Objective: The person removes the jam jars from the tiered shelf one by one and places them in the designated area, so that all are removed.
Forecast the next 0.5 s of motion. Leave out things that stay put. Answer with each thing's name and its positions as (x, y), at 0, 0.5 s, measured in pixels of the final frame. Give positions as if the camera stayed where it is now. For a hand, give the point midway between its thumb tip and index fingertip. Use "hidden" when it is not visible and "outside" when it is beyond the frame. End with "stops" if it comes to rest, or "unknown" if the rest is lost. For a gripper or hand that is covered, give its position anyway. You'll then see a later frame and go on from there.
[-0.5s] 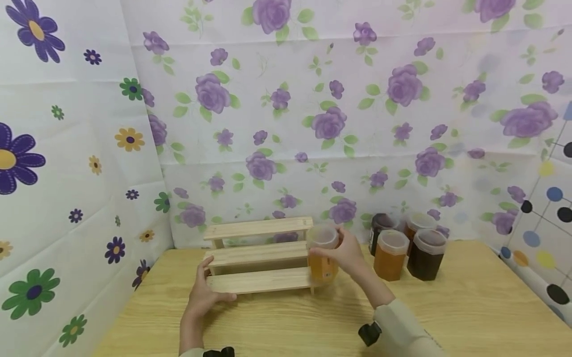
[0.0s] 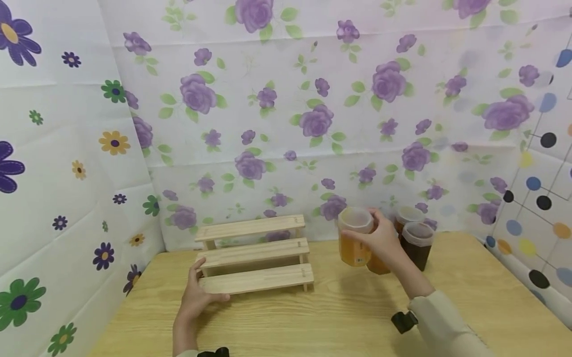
orange jam jar with translucent lid: (355, 237) (382, 259)
right hand: (348, 220) (374, 241)

